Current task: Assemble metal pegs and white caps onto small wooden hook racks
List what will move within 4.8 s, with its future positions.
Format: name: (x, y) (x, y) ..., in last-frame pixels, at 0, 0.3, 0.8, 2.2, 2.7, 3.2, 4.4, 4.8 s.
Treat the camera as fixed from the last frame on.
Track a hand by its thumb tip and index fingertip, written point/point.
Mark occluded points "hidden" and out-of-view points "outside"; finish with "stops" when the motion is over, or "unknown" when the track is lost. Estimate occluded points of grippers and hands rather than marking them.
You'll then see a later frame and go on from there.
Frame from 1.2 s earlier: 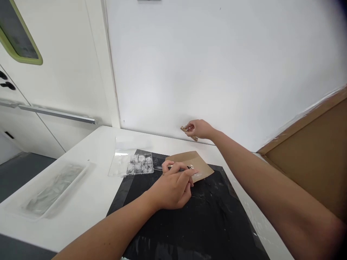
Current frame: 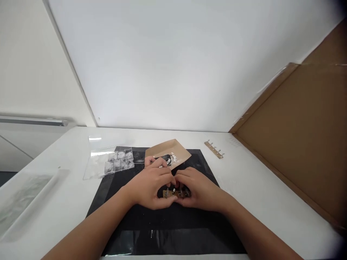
metal peg with white cap: (174, 191) (174, 191) (175, 193) (179, 179) (179, 175) (179, 181) (183, 180) (182, 182)
left hand: (175, 199)/(174, 187) (173, 200)/(172, 190) (170, 197)/(167, 189) (177, 194)/(174, 179) (172, 178)/(182, 175) (175, 181)/(181, 178) (180, 179)/(183, 181) (181, 181)/(180, 183)
right hand: (178, 199)/(177, 191) (179, 199)/(179, 191) (176, 195)/(177, 194) (180, 180)/(176, 180) (180, 178)/(175, 180) (182, 180)/(181, 188) (188, 176)/(187, 191) (187, 181)/(184, 188)

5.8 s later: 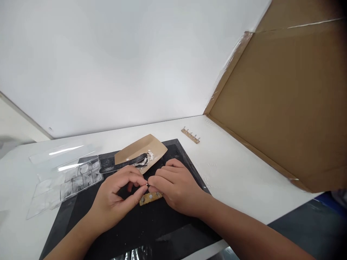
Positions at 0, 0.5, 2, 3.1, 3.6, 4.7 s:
left hand: (143, 185)/(147, 187) (142, 188)/(149, 186) (143, 192)/(150, 184) (145, 182)/(148, 179) (148, 184)/(151, 184) (148, 187)/(150, 189)
right hand: (150, 183)/(154, 187) (141, 203)/(154, 193) (144, 191)/(155, 190) (154, 183)/(151, 181) (156, 178)/(160, 187) (158, 182)/(161, 189)

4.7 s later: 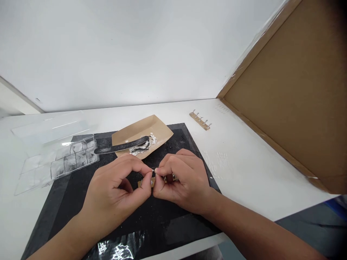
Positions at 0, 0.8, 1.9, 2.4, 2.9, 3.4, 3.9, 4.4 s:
right hand: (160, 170)/(164, 179) (162, 171)/(166, 177) (160, 175)/(163, 176) (160, 174)/(165, 179) (160, 176)/(163, 179) (160, 177)/(165, 179) (158, 178)/(164, 183) (158, 174)/(160, 177)

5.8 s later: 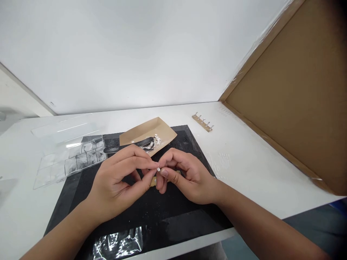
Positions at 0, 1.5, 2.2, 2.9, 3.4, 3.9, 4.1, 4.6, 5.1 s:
left hand: (152, 170)/(161, 167) (150, 167)/(158, 164) (149, 169)/(154, 171) (149, 169)/(153, 172) (148, 170)/(153, 173) (149, 171)/(154, 173) (150, 171)/(154, 175) stops

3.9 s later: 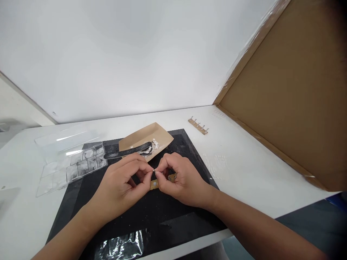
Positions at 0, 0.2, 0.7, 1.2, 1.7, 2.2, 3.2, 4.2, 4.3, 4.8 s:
metal peg with white cap: (155, 170) (154, 170) (154, 172) (155, 173) (156, 174) (155, 175) (154, 178) (155, 180) (155, 179) (155, 171)
left hand: (147, 174)/(152, 176) (149, 174)/(152, 178) (150, 176)/(153, 179) (152, 175)/(155, 177) (151, 177)/(154, 180) (150, 178)/(151, 183) (149, 181)/(150, 184) (148, 182)/(149, 188) (148, 182)/(149, 188) (150, 176)/(157, 172)
right hand: (156, 175)/(160, 178) (156, 175)/(160, 178) (155, 177)/(160, 179) (154, 177)/(162, 178) (153, 180)/(162, 178) (155, 180)/(161, 178) (154, 185)/(160, 180) (154, 186)/(160, 182) (154, 187)/(160, 181) (155, 177)/(158, 176)

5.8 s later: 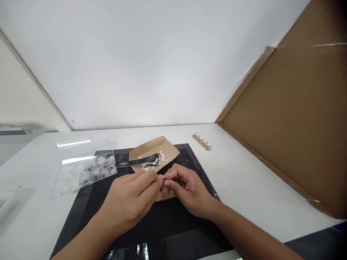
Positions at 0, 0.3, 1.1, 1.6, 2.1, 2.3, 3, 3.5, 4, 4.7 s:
metal peg with white cap: (164, 178) (166, 176) (158, 170) (162, 174) (164, 173) (165, 174) (166, 176) (164, 179) (164, 182) (164, 184)
left hand: (157, 185)/(160, 187) (158, 182)/(164, 180) (152, 171)/(156, 167) (159, 176)/(156, 177) (159, 176)/(163, 172) (157, 175)/(161, 172) (159, 179)/(165, 177) (157, 183)/(162, 181) (158, 185)/(162, 183) (158, 185)/(162, 185)
right hand: (164, 180)/(166, 186) (167, 177)/(165, 178) (161, 174)/(158, 171) (164, 177)/(159, 173) (167, 175)/(166, 174) (166, 177)/(164, 173) (168, 179)/(170, 181) (166, 183)/(169, 184) stops

